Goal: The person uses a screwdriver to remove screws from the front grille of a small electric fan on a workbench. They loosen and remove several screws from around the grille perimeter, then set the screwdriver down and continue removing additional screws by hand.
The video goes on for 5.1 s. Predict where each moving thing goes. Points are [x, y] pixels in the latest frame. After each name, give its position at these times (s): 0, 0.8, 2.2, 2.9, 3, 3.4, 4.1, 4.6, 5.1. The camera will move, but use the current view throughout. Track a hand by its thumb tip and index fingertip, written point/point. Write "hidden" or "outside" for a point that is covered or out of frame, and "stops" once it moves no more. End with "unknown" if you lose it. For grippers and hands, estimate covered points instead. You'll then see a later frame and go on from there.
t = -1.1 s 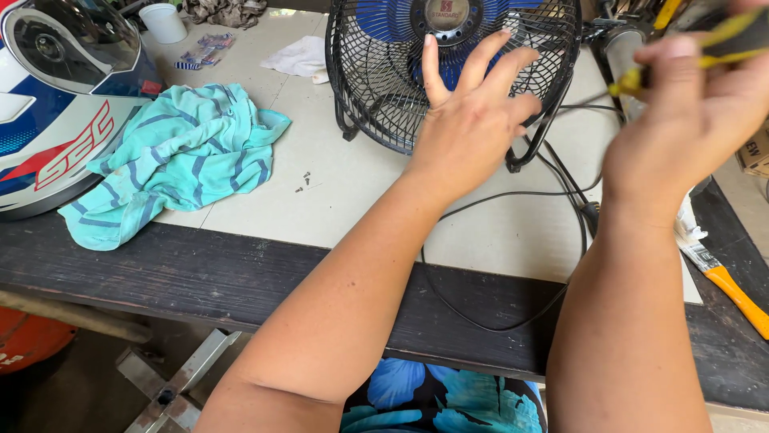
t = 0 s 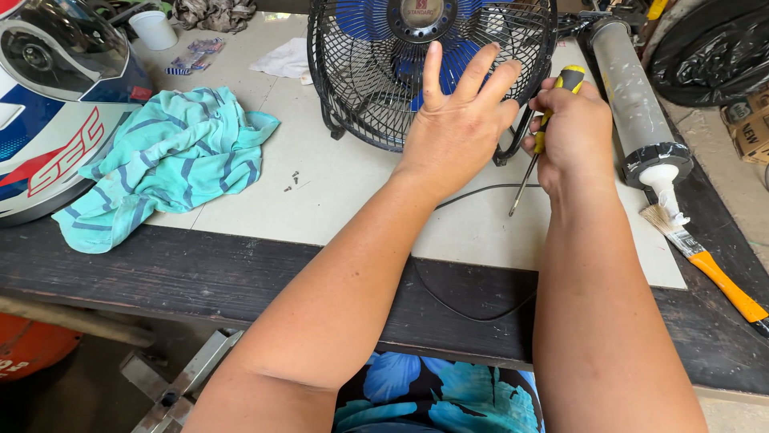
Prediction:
yellow and black screwdriver: [544, 125] [602, 63] [545, 61] [546, 57] [549, 57] [545, 53] [568, 51] [623, 59] [579, 112]
left hand: [494, 117]/[493, 121] [484, 139]/[510, 97] [511, 96]/[520, 80] [519, 95]/[521, 86] [519, 101]/[518, 95] [515, 93]/[522, 82] [521, 101]/[521, 91] [492, 114]/[501, 116] [493, 117]/[490, 124]
right hand: [546, 93]/[547, 86] [613, 54]/[638, 29] [513, 94]/[554, 64] [534, 80]/[568, 30] [535, 82]/[567, 30] [542, 80]/[582, 34] [546, 76]/[602, 23] [636, 48]/[663, 22] [606, 80]/[618, 60]

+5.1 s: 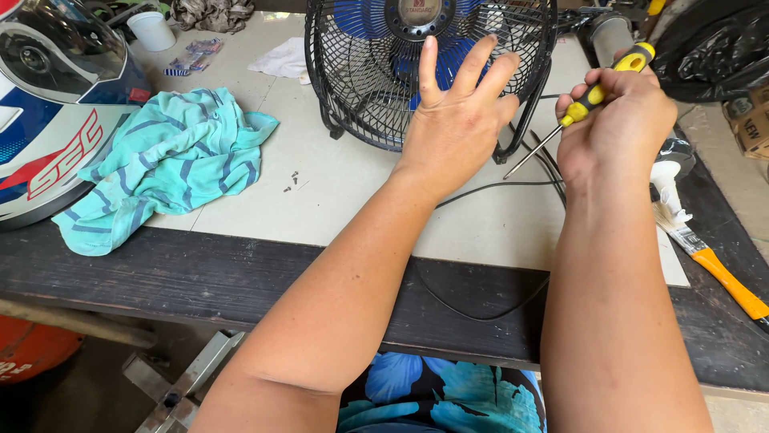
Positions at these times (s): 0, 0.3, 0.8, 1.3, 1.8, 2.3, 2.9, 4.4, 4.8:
yellow and black screwdriver: [580, 109] [585, 108] [584, 106] [580, 103] [604, 56] [561, 58] [558, 59] [550, 50] [544, 43]
left hand: [494, 115]/[491, 122] [490, 119]/[490, 128] [503, 111]/[502, 109] [498, 111]/[506, 107] [504, 117]/[511, 96] [490, 134]/[510, 92] [492, 134]/[512, 92] [521, 97]/[523, 81] [518, 92]/[515, 86]
right hand: [608, 76]/[619, 56] [611, 75]/[625, 51] [610, 71]/[628, 39] [603, 64]/[620, 31] [638, 29]/[642, 1] [599, 44]/[629, 3] [586, 41]/[611, 13] [530, 72]/[579, 24] [520, 76]/[567, 37]

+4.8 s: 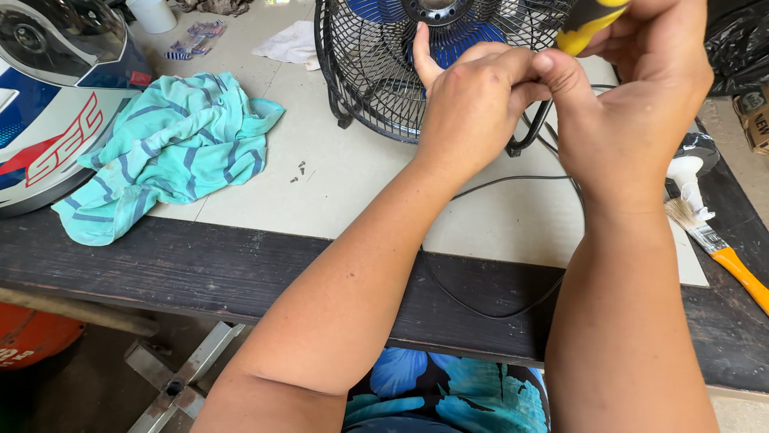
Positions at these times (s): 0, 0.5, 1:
yellow and black screwdriver: [579, 32] [603, 38] [669, 55]
left hand: [542, 85]/[538, 79] [546, 93]/[545, 86] [521, 106]/[521, 115]
right hand: [550, 68]/[607, 25] [566, 67]/[623, 11] [712, 25]/outside

